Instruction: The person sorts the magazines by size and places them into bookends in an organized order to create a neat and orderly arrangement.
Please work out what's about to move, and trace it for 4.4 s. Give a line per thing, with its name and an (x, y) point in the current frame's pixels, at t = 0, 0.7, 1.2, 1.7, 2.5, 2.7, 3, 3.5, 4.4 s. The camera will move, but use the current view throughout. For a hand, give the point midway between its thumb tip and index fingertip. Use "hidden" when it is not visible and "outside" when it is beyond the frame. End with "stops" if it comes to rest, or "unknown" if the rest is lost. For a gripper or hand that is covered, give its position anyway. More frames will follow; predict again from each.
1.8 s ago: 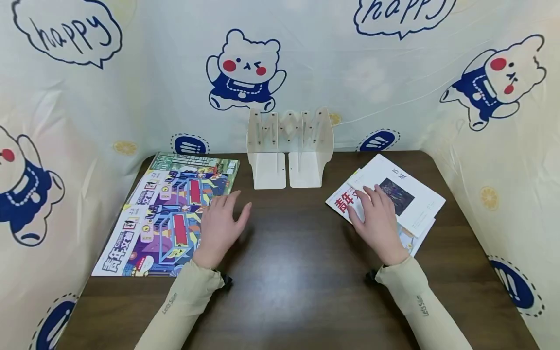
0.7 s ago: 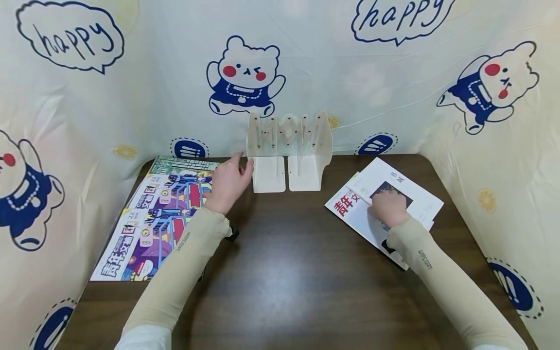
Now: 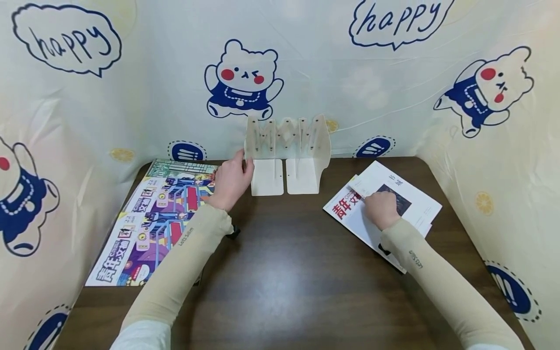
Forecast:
white magazine with dark cover picture: (395, 202) (398, 203) (400, 205) (399, 197) (384, 195) (371, 194) (359, 192) (338, 167) (310, 150)
right hand: (366, 207) (366, 202) (366, 200) (374, 195) (382, 199) (375, 203) (364, 203) (339, 180) (307, 156)

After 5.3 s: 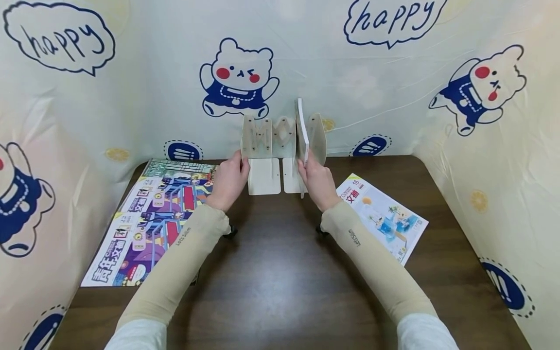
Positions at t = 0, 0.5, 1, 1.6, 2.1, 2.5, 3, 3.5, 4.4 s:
white magazine with red title: (376, 215) (376, 215) (376, 215) (376, 215) (376, 215) (376, 215) (376, 215) (358, 212) (356, 214)
right hand: (294, 154) (291, 160) (291, 166) (312, 177) (334, 193) (342, 205) (342, 220) (341, 224) (341, 227)

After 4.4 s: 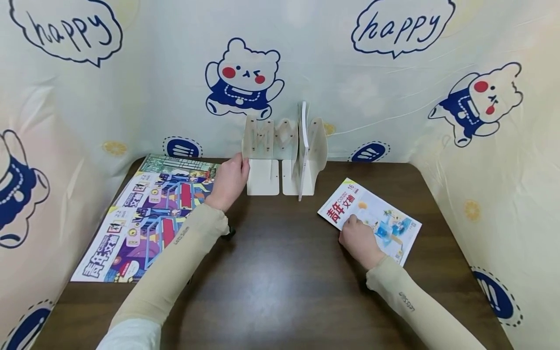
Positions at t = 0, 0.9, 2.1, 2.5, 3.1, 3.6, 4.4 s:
white magazine with red title: (371, 217) (372, 216) (375, 209) (376, 200) (376, 186) (364, 188) (326, 181)
right hand: (339, 230) (339, 225) (345, 214) (363, 203) (378, 210) (374, 220) (346, 230)

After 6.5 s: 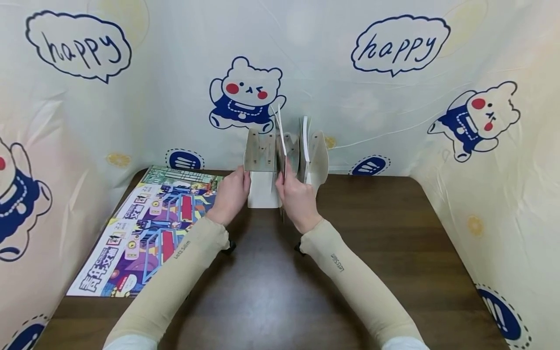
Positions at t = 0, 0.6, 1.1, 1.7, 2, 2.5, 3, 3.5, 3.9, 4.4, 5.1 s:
left hand: (240, 174) (240, 173) (240, 173) (240, 173) (241, 173) (240, 173) (240, 174) (240, 173) (241, 176) (241, 194) (245, 226)
right hand: (275, 167) (270, 163) (270, 165) (267, 171) (267, 176) (268, 183) (276, 193) (292, 200) (303, 208) (315, 214) (320, 219)

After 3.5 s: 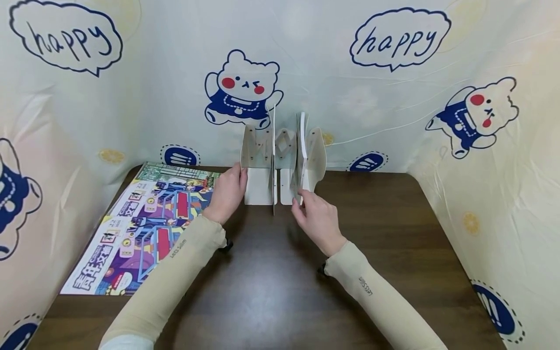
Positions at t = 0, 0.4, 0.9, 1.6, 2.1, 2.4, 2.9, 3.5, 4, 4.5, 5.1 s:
left hand: (237, 170) (237, 173) (238, 192) (241, 223) (243, 228) (242, 229) (241, 230) (240, 232) (240, 234) (238, 234) (210, 229)
right hand: (289, 198) (300, 205) (312, 212) (317, 216) (320, 211) (322, 196) (319, 171) (316, 172) stops

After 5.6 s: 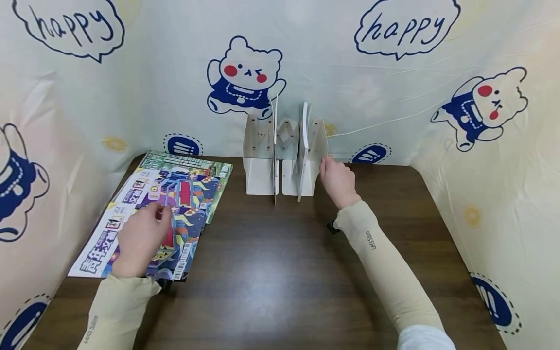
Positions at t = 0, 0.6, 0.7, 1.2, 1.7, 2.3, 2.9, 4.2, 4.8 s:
large purple illustrated magazine: (136, 240) (136, 240) (136, 240) (136, 240) (137, 243) (138, 242) (142, 238) (142, 227) (158, 209)
left hand: (157, 211) (85, 243) (79, 251) (78, 265) (76, 267) (76, 268) (65, 259) (74, 215) (98, 192)

